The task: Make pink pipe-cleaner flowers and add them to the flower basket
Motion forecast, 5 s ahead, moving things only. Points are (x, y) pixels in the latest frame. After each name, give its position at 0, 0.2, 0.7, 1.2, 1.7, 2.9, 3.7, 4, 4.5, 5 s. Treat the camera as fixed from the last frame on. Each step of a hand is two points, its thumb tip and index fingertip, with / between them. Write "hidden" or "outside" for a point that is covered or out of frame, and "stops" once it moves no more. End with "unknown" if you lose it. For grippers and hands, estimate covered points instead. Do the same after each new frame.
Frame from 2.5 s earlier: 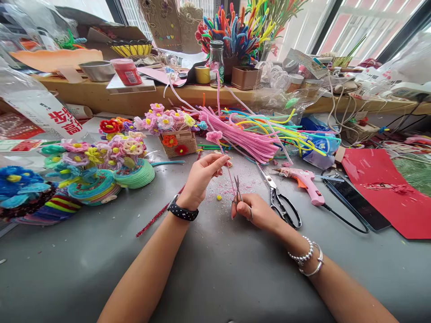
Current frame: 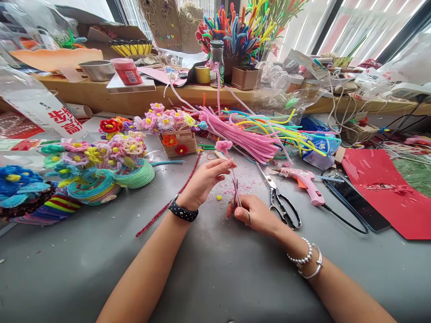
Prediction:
small silver scissors: (237, 196) (237, 197) (239, 193) (240, 192) (239, 194) (240, 192) (247, 184) (255, 183) stops
left hand: (232, 163)/(235, 166) (234, 165)/(237, 167) (230, 161)/(232, 162) (229, 160)/(232, 163) (233, 163)/(236, 166) (233, 163)/(236, 165) (232, 161)/(235, 166) (230, 160)/(233, 165) (230, 161)/(226, 163) (234, 165)/(232, 163)
right hand: (236, 210)/(232, 220) (233, 212)/(233, 221) (231, 201)/(238, 218) (242, 204)/(233, 218) (233, 204)/(239, 219) (231, 200)/(240, 216) (236, 192)/(244, 209) (235, 195)/(241, 202) (238, 192)/(238, 204) (234, 194)/(237, 199)

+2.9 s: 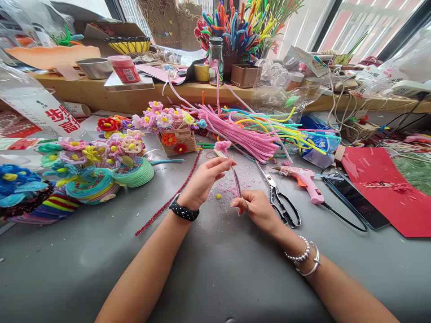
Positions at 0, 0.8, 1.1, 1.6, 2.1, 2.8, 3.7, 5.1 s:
pink pipe-cleaner flower: (222, 146) (220, 144) (218, 143) (217, 142) (229, 143) (235, 143) (242, 154) (242, 154)
small silver scissors: (239, 190) (247, 183) (254, 181) (252, 181) (252, 182) (255, 179) (245, 185) (244, 187)
left hand: (233, 162)/(235, 163) (232, 160)/(235, 164) (229, 158)/(233, 163) (229, 159)/(226, 161) (234, 164)/(231, 162) (242, 174)/(239, 173) (247, 184)/(242, 186) (245, 185)/(239, 187)
right hand: (231, 198)/(240, 214) (236, 191)/(243, 208) (234, 193)/(241, 200) (238, 191)/(238, 202) (233, 193)/(237, 198) (244, 186)/(238, 195) (235, 196)/(245, 207) (238, 200)/(244, 211)

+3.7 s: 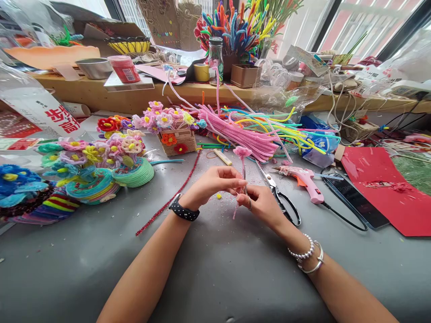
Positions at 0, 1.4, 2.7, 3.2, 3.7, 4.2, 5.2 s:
pink pipe-cleaner flower: (242, 153) (242, 154) (232, 143) (195, 123) (207, 143) (213, 145) (224, 135)
small silver scissors: (245, 185) (244, 187) (254, 179) (257, 183) (242, 185) stops
small yellow pom-pom: (219, 196) (219, 196) (219, 196) (219, 196) (219, 196) (225, 187) (236, 171)
left hand: (247, 184)/(242, 186) (245, 185)/(239, 186) (239, 171)/(235, 172) (213, 148)/(212, 148) (214, 153)/(213, 148) (217, 154)/(215, 153) (219, 156)/(220, 155)
right hand: (235, 196)/(245, 206) (238, 200)/(244, 211) (240, 191)/(251, 202) (245, 187)/(250, 195) (251, 184)/(251, 188) (220, 196)/(219, 196) (236, 173)/(236, 169)

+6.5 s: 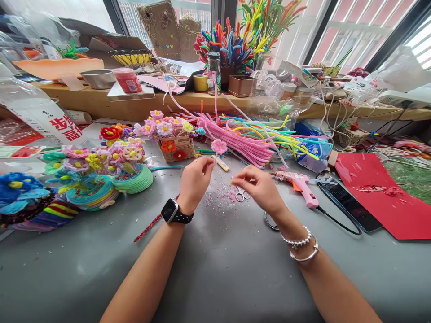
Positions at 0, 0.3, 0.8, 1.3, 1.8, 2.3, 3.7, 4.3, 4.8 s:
pink pipe-cleaner flower: (219, 146) (224, 151) (225, 152) (227, 154) (228, 151) (247, 165) (245, 168) (242, 168) (241, 168)
pink hot glue gun: (298, 183) (298, 183) (298, 183) (295, 181) (296, 167) (280, 167) stops
left hand: (215, 165)/(217, 166) (216, 168)/(218, 170) (216, 168)/(218, 169) (217, 169)/(219, 170) (219, 168)/(221, 166) (228, 174)/(232, 172) (235, 180)/(238, 178) (235, 177)/(237, 176) (234, 175)/(235, 176)
right hand: (234, 183)/(233, 186) (224, 205)/(221, 209) (241, 192)/(243, 199) (285, 183)/(298, 194) (295, 173)/(297, 180) (280, 175)/(281, 178) (278, 176)/(288, 169) stops

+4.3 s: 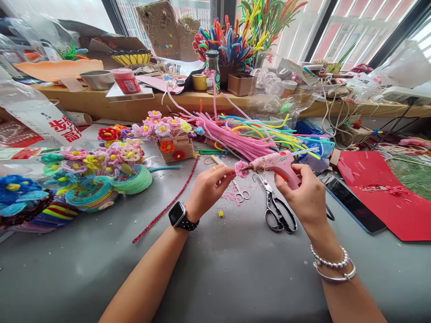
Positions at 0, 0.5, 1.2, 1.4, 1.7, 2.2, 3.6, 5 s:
pink pipe-cleaner flower: (241, 169) (240, 168) (239, 168) (239, 167) (239, 167) (240, 168) (194, 141) (202, 144)
pink hot glue gun: (277, 163) (280, 164) (284, 161) (284, 160) (283, 160) (284, 161) (293, 165) (295, 180)
left hand: (234, 177)/(236, 176) (233, 176)/(234, 176) (233, 176)/(234, 177) (233, 175)/(234, 176) (232, 175)/(233, 176) (232, 176)/(234, 176) (201, 151)/(204, 151) (207, 154)/(208, 154)
right hand: (276, 177)/(287, 169) (277, 177)/(290, 169) (281, 177)/(295, 167) (282, 177)/(295, 167) (282, 177)/(295, 167) (282, 177)/(296, 166) (287, 173)/(290, 168) (297, 184)/(295, 185)

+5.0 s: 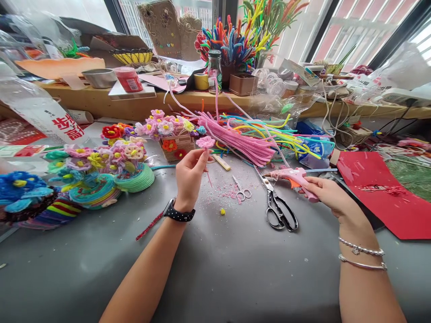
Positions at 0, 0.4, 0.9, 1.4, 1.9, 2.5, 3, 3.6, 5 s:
pink pipe-cleaner flower: (205, 143) (207, 143) (218, 148) (219, 149) (240, 165) (246, 172) (249, 176) stops
small yellow pom-pom: (222, 211) (222, 211) (222, 211) (238, 190) (254, 168) (259, 167) (252, 173) stops
pink hot glue gun: (296, 179) (294, 179) (307, 196) stops
left hand: (209, 152)/(211, 152) (211, 153)/(211, 153) (218, 158)/(217, 158) (218, 159)/(218, 158) (234, 172)/(236, 171) (238, 178)/(240, 178) (243, 183)/(243, 183) stops
right hand: (298, 183)/(295, 184) (298, 186)/(295, 186) (247, 193)/(244, 194) (223, 215)/(224, 215) (256, 174)/(256, 169) (264, 169)/(263, 168) (256, 175)/(254, 173) stops

